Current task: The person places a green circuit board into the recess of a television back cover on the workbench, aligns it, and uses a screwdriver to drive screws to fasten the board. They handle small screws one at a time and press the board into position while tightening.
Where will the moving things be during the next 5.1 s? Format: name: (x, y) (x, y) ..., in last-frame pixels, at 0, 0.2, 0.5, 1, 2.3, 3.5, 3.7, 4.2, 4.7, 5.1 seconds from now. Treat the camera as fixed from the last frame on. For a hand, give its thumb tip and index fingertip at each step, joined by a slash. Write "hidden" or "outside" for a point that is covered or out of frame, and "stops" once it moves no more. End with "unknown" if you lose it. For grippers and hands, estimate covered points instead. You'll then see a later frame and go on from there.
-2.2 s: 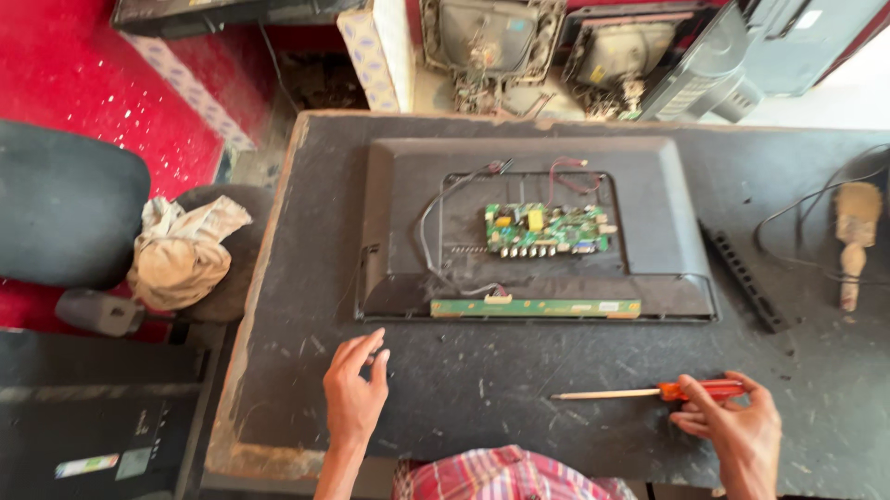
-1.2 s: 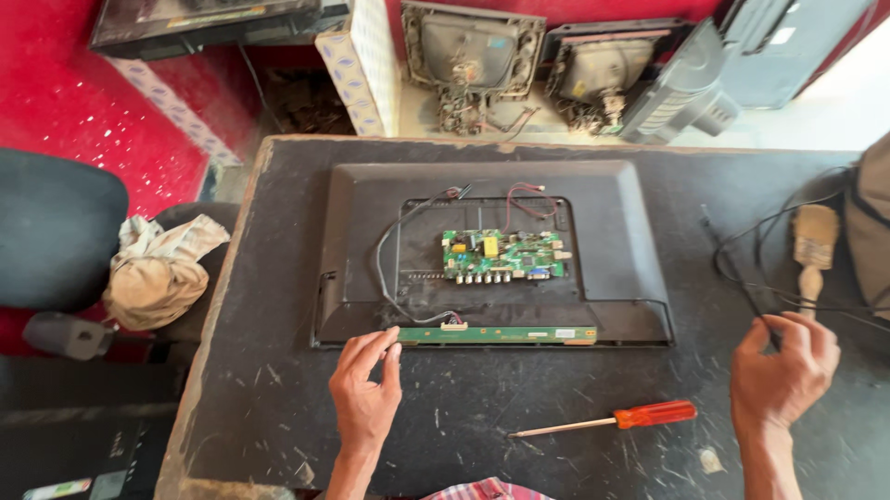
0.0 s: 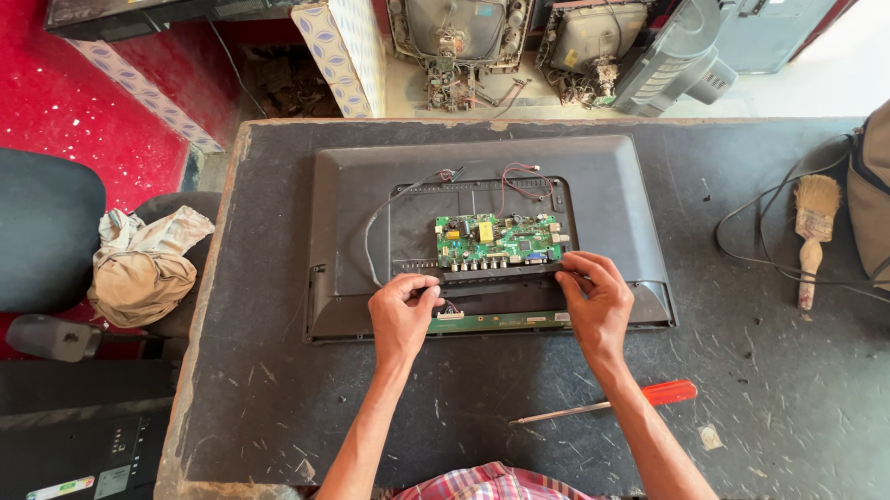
left hand: (436, 286)/(436, 279) (436, 282)/(435, 275) (439, 277)/(433, 270) (443, 277)/(442, 260) (433, 281)/(435, 261) (438, 280)/(456, 258) (439, 277)/(455, 259) (438, 277)/(453, 261) (431, 279)/(433, 271) (430, 275)/(433, 269)

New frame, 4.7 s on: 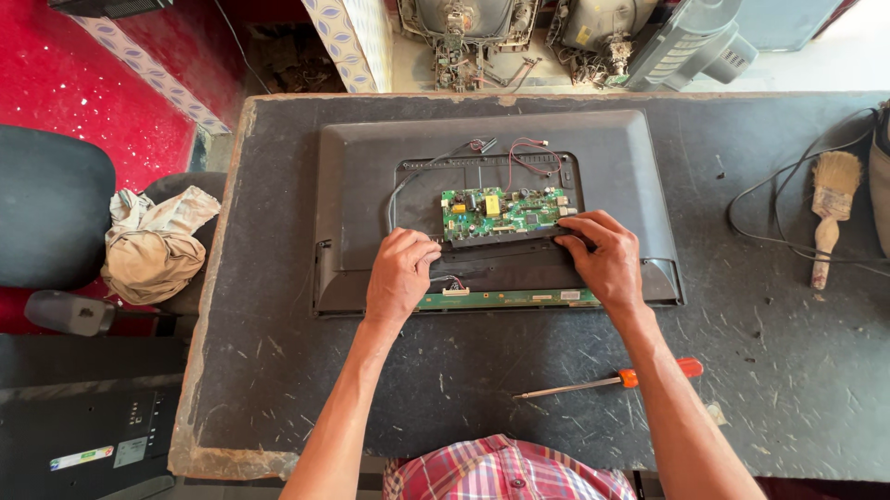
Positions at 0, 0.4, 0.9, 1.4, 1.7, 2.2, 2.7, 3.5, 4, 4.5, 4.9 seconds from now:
right hand: (559, 234)/(561, 219) (560, 237)/(562, 221) (568, 238)/(568, 221) (558, 242)/(557, 225) (571, 240)/(570, 225) (562, 244)/(559, 228) (562, 246)/(561, 230) (562, 245)/(561, 229) (573, 233)/(564, 218) (549, 210)/(554, 183) (528, 211)/(537, 183)

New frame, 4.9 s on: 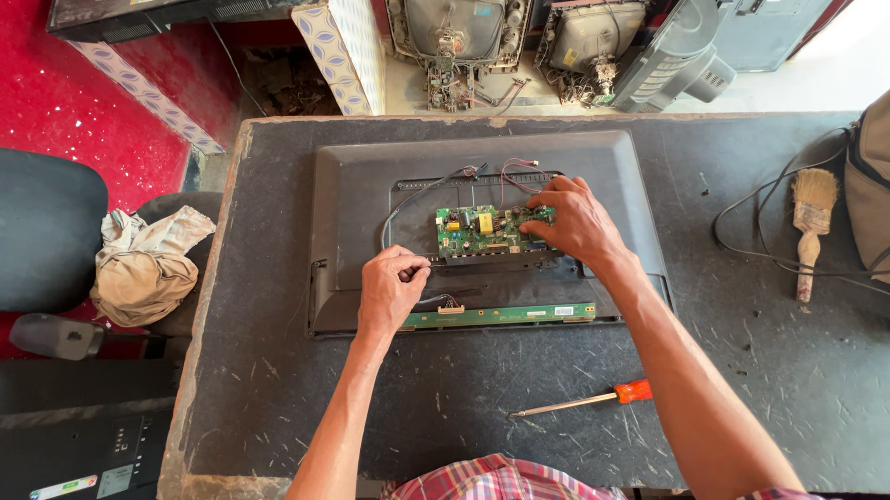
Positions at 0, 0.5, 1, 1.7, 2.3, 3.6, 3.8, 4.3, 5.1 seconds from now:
green circuit board: (499, 231) (500, 217) (504, 198) stops
right hand: (521, 230)/(528, 202) (523, 203)/(533, 182) (573, 224)/(563, 206) (557, 262)/(553, 231) (546, 265)/(554, 235) (556, 267)/(559, 256) (555, 267)/(558, 251) (557, 257)/(559, 245) (555, 246)/(553, 230)

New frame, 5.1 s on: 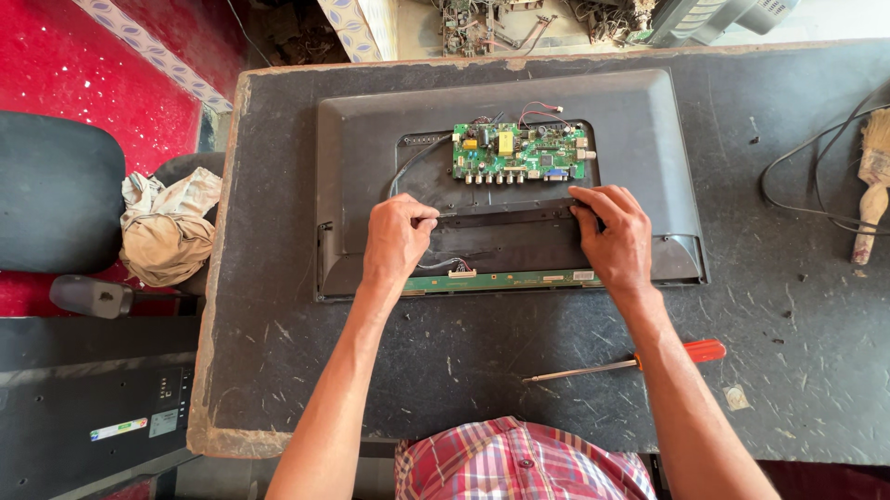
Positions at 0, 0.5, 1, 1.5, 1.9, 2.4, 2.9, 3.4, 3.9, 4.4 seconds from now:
right hand: (576, 206)/(574, 188) (575, 204)/(570, 184) (570, 210)/(565, 190) (558, 208)/(556, 188) (560, 198)/(557, 178) (567, 207)/(567, 189) (567, 208)/(566, 191) (562, 211)/(561, 193) stops

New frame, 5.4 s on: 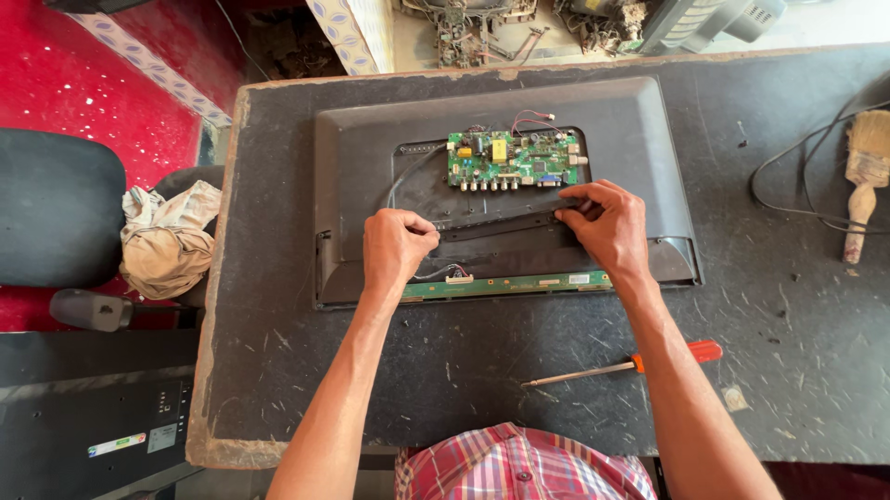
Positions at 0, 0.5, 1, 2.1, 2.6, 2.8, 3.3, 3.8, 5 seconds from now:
right hand: (559, 213)/(562, 189) (563, 213)/(565, 195) (562, 218)/(567, 206) (560, 230)/(563, 199) (573, 227)/(566, 207) (572, 224)/(565, 205) (559, 226)/(561, 204) (558, 222)/(559, 199) (544, 229)/(556, 195)

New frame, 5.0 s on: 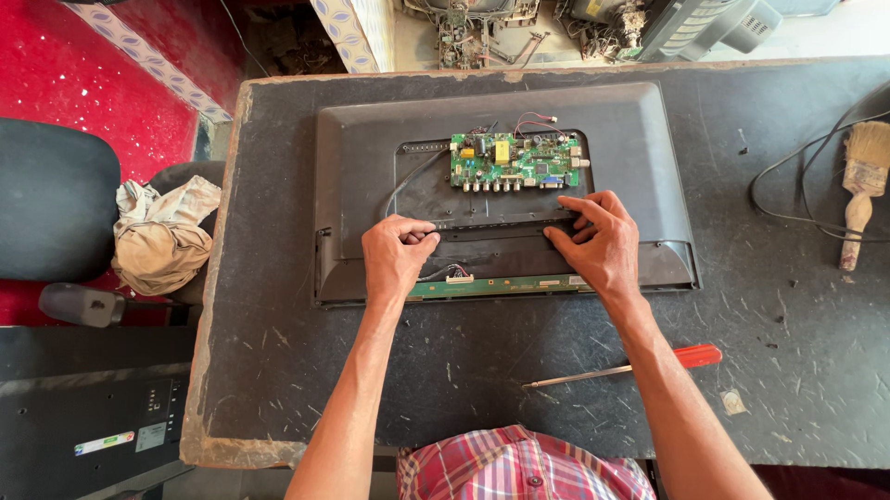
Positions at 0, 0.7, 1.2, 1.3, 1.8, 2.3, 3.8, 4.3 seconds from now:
left hand: (436, 235)/(432, 224) (429, 230)/(426, 222) (426, 227)/(423, 223) (426, 227)/(423, 225) (426, 228)/(423, 223) (439, 233)/(433, 209) (472, 198)/(447, 159) (451, 171)/(445, 147)
right hand: (547, 230)/(559, 196) (448, 264)/(436, 239) (440, 255)/(431, 233) (440, 254)/(431, 232) (439, 265)/(428, 237) (564, 234)/(579, 201) (604, 183)/(612, 164) (572, 154)/(581, 132)

